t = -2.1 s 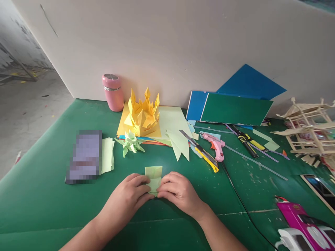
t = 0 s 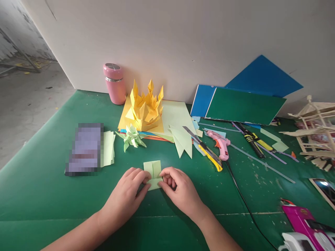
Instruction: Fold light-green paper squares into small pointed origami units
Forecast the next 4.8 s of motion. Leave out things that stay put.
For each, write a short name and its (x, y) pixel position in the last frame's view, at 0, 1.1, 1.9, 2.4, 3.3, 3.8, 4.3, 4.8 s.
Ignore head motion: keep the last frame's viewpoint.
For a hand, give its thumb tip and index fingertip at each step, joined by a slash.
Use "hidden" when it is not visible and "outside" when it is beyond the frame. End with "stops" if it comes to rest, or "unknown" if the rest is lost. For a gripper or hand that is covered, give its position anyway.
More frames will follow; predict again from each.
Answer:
light-green folded paper square: (153, 174) (153, 175) (153, 175) (153, 176) (154, 176) (157, 178) (156, 182) (155, 183)
left hand: (148, 181)/(150, 184) (147, 183)/(150, 187) (145, 198)/(157, 196) (145, 195)/(158, 191) (138, 191)/(148, 198) (144, 189)/(150, 197) (150, 188)/(154, 191) (150, 187)/(150, 187)
right hand: (162, 180)/(160, 179) (159, 177)/(157, 184) (161, 179)/(160, 187) (160, 182)/(160, 187) (164, 172)/(162, 157) (159, 171)/(155, 159) (160, 171)/(153, 173) (157, 180)/(151, 178)

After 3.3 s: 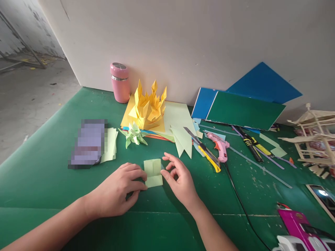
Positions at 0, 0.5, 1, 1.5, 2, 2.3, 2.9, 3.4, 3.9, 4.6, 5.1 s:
light-green folded paper square: (153, 173) (156, 175) (155, 179) (154, 180) stops
left hand: (138, 186)/(147, 194) (143, 184)/(149, 192) (150, 184)/(153, 188) (149, 183)/(149, 183) (149, 184)/(151, 183) (149, 184)/(152, 184) (149, 185)/(152, 187) (150, 184)/(152, 188) (148, 183)/(152, 182) (145, 182)/(153, 178) (145, 182)/(154, 179)
right hand: (163, 170)/(162, 155) (158, 168)/(156, 157) (160, 168)/(153, 170) (156, 177)/(150, 175) (158, 179)/(149, 174) (159, 180)/(149, 175) (159, 181)/(148, 176) (159, 180)/(150, 178) (158, 179)/(151, 182) (164, 174)/(162, 183) (158, 176)/(152, 177)

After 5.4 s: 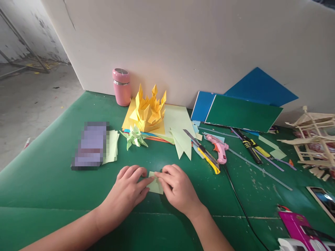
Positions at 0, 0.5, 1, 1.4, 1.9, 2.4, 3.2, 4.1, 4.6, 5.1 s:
light-green folded paper square: (155, 183) (155, 180) (158, 182) (153, 179) (149, 182) stops
left hand: (145, 183)/(153, 181) (147, 185)/(152, 168) (146, 191)/(156, 183) (150, 184)/(140, 190) (145, 177)/(145, 173) (147, 178)/(148, 173) (149, 179)/(151, 178) (148, 180)/(150, 180) (151, 180)/(150, 183) (150, 180)/(148, 184)
right hand: (161, 176)/(152, 176) (159, 180)/(153, 168) (168, 173)/(161, 161) (167, 173)/(164, 160) (160, 184)/(155, 175) (157, 178)/(156, 178) (157, 174)/(154, 175) (157, 177)/(153, 177) (158, 178)/(153, 175) (155, 181)/(152, 171)

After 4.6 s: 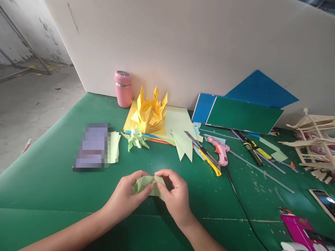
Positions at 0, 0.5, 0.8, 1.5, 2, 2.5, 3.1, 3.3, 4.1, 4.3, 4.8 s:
light-green folded paper square: (150, 185) (150, 185) (150, 187) (144, 174) (145, 174) (144, 174) (143, 175) (144, 176) (144, 177) stops
left hand: (152, 182)/(152, 184) (151, 182)/(150, 186) (150, 183)/(149, 188) (149, 169)/(142, 174) (150, 169)/(142, 176) (148, 168)/(145, 172) (151, 175)/(146, 174) (152, 175)/(146, 176) (151, 178)/(146, 180) stops
right hand: (159, 180)/(155, 176) (156, 182)/(154, 173) (159, 183)/(160, 171) (154, 185)/(155, 178) (156, 182)/(155, 171) (158, 182)/(150, 185) (156, 183)/(147, 184) (158, 181)/(149, 182) (156, 184)/(148, 188) (155, 184)/(148, 188) (155, 183)/(151, 185)

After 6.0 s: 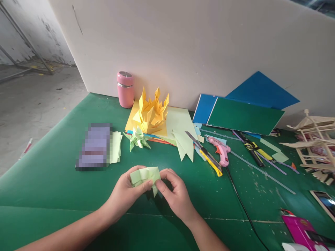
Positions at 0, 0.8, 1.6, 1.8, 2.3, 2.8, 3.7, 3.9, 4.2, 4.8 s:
light-green folded paper square: (147, 178) (153, 188) (154, 183) (156, 177) (157, 185) (154, 172) (148, 170) (148, 172) (150, 174) (151, 176)
left hand: (156, 178)/(149, 174) (154, 174)/(147, 179) (157, 169)/(152, 176) (156, 164)/(152, 166) (154, 177)/(157, 178) (150, 171)/(152, 165) (148, 165)/(148, 164) (147, 166)/(148, 164) (148, 170)/(151, 165) (150, 172)/(153, 167)
right hand: (157, 179)/(156, 187) (162, 175)/(164, 184) (157, 167)/(157, 174) (156, 161)/(155, 166) (156, 168)/(155, 172) (161, 168)/(162, 154) (154, 175)/(148, 168) (155, 172)/(149, 171) (157, 168)/(155, 170) (157, 167)/(156, 171)

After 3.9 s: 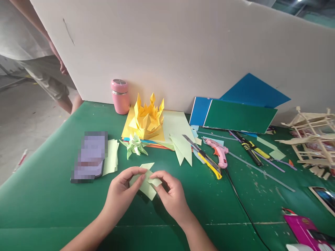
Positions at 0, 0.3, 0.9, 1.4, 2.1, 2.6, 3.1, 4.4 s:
light-green folded paper square: (147, 181) (149, 183) (150, 185) (150, 186) (148, 188) (148, 188) (147, 190) (143, 175)
left hand: (145, 175)/(146, 172) (147, 179)/(149, 173) (149, 181)/(151, 175) (149, 181)/(151, 175) (146, 183)/(145, 184) (147, 182)/(140, 173) (148, 184)/(143, 176) (147, 172)/(145, 169)
right hand: (153, 180)/(148, 180) (156, 176)/(153, 178) (156, 176)/(155, 179) (156, 177)/(155, 179) (154, 181)/(152, 183) (154, 182)/(152, 179) (155, 184)/(158, 176) (158, 181)/(148, 182)

